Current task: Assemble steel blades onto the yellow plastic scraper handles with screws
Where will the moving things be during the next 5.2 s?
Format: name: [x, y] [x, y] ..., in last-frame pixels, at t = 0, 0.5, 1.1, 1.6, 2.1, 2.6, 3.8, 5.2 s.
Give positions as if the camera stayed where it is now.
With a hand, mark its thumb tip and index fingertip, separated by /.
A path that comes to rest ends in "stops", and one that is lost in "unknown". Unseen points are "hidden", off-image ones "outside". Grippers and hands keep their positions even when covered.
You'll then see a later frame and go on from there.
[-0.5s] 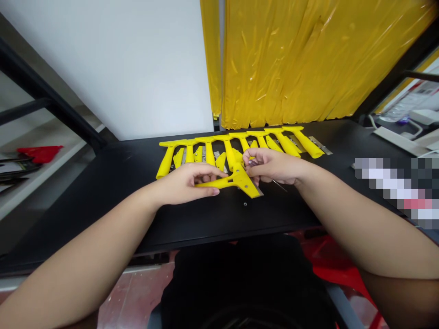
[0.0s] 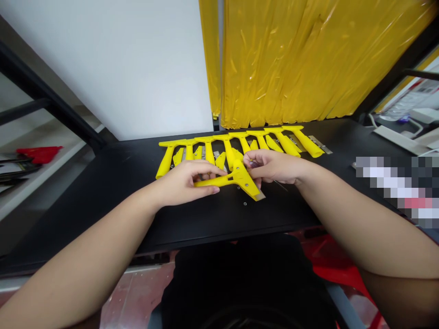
yellow plastic scraper handle: [224, 180] [223, 185] [224, 185] [225, 187] [224, 187] [226, 188] [226, 197] [213, 183]
small screwdriver: [270, 175] [262, 174] [250, 160] [249, 161] [249, 167] hidden [250, 183] hidden
left hand: [220, 191]/[226, 177] [217, 193]/[224, 182] [219, 194]/[226, 183] [220, 196]/[228, 185] [220, 196]/[229, 184] [219, 193]/[226, 186] [218, 201]/[225, 198] [216, 177]/[219, 175]
right hand: [246, 181]/[250, 170] [263, 188]/[257, 180] [237, 173]/[239, 167] [237, 182]/[236, 168] [237, 179]/[235, 178] [237, 178]/[238, 178] [247, 191]/[242, 192] [240, 186]/[232, 174]

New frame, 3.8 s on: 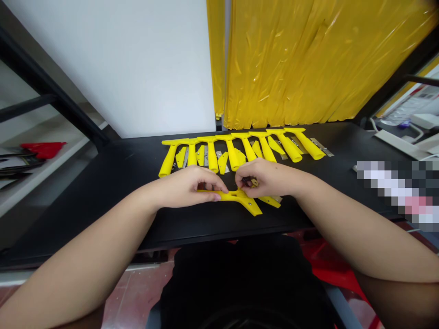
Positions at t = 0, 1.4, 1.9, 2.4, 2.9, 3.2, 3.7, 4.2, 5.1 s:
yellow plastic scraper handle: [228, 196] [216, 182] [217, 184] [220, 193] [219, 198] [214, 198] [212, 183] [217, 189] [219, 196]
small screwdriver: [252, 183] hidden hidden hidden hidden hidden [258, 162] [260, 168] [265, 183]
left hand: [220, 199]/[227, 197] [219, 176]/[222, 174] [219, 180]/[221, 178] [218, 190]/[220, 188] [218, 198]/[220, 194] [210, 198]/[214, 194] [213, 180]/[215, 179] [220, 182]/[223, 184] [221, 190]/[225, 192]
right hand: [249, 190]/[244, 192] [243, 186]/[235, 174] [243, 189]/[238, 182] [258, 198]/[254, 191] [248, 192]/[248, 189] [250, 190]/[246, 191] [247, 176]/[241, 165] [238, 176]/[241, 173] [252, 174]/[247, 172]

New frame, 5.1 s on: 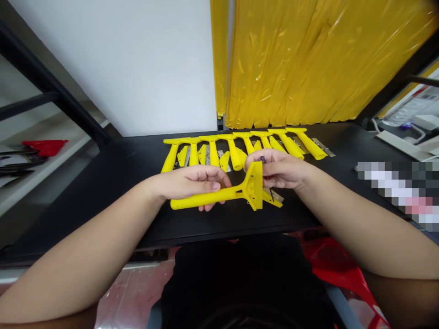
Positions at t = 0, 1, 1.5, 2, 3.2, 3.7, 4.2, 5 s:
yellow plastic scraper handle: [222, 195] [213, 164] [224, 159] [246, 148] [286, 147] stops
steel scraper blade: [275, 196] [275, 196] [275, 196] [275, 196] [238, 208] [159, 198] [155, 167] [153, 161]
yellow plastic clamp plate: [270, 198] [270, 198] [270, 198] [270, 198] [234, 214] [153, 203] [151, 170] [148, 163]
small screwdriver: [268, 182] [254, 184] [265, 172] [278, 157] hidden hidden hidden hidden
left hand: [224, 188]/[228, 191] [213, 159]/[213, 158] [223, 154]/[223, 151] [244, 142]/[243, 142] [225, 210]/[238, 197] [149, 208]/[162, 189] [147, 172]/[156, 162] [156, 160]/[139, 153]
right hand: [255, 173]/[250, 171] [245, 192]/[243, 193] [254, 152]/[250, 142] [269, 128]/[265, 135] [290, 114]/[294, 123] [287, 115]/[291, 124] stops

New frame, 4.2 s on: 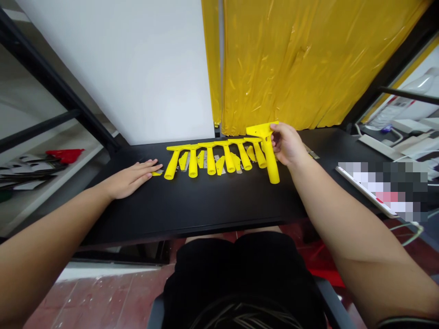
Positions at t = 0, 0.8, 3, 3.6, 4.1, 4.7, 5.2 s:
yellow plastic scraper handle: [270, 152] [270, 152] [269, 150] [269, 151] [269, 151] [258, 151] [236, 150]
steel scraper blade: [160, 171] [158, 166] hidden [166, 164] stops
yellow plastic clamp plate: [156, 174] [153, 168] hidden [163, 163] stops
left hand: [153, 175]/[160, 167] [160, 165]/[145, 159] unknown
right hand: [268, 126]/[275, 132] [268, 126]/[275, 132] [267, 125]/[276, 132] [266, 126]/[275, 133] [266, 125]/[276, 133] [266, 129]/[272, 131] [257, 140]/[260, 136]

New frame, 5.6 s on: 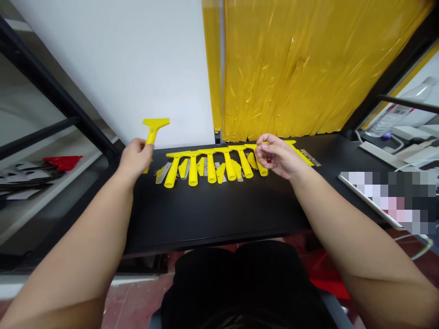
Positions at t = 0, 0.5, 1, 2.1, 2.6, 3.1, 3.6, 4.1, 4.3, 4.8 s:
yellow plastic scraper handle: [150, 141] [140, 175] [151, 175] [150, 179] stops
left hand: [154, 145]/[152, 147] [150, 167]/[141, 170] [161, 168]/[151, 166] [174, 164]/[168, 156] [174, 165]/[172, 161] [175, 166]/[175, 160] [173, 164]/[176, 159] [160, 166]/[168, 159] [171, 162]/[170, 160] [177, 166]/[171, 162]

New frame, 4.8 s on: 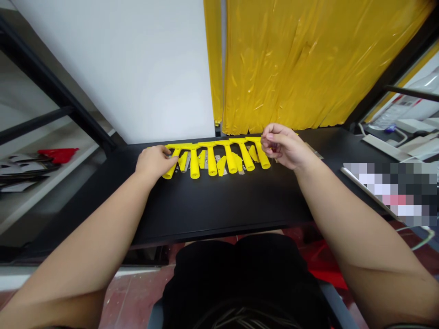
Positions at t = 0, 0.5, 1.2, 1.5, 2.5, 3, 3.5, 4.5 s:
left hand: [176, 159]/[170, 155] [176, 152]/[170, 154] [175, 159]/[175, 152] [175, 161]/[174, 153] [175, 161]/[173, 156] [176, 162]/[175, 158] [159, 162]/[154, 154] [169, 160]/[170, 151]
right hand: [263, 137]/[268, 137] [263, 138]/[268, 138] [262, 138]/[268, 138] [260, 140]/[266, 140] [196, 184]/[187, 178] [194, 180]/[188, 177] [195, 182]/[189, 175] [239, 145]/[235, 137]

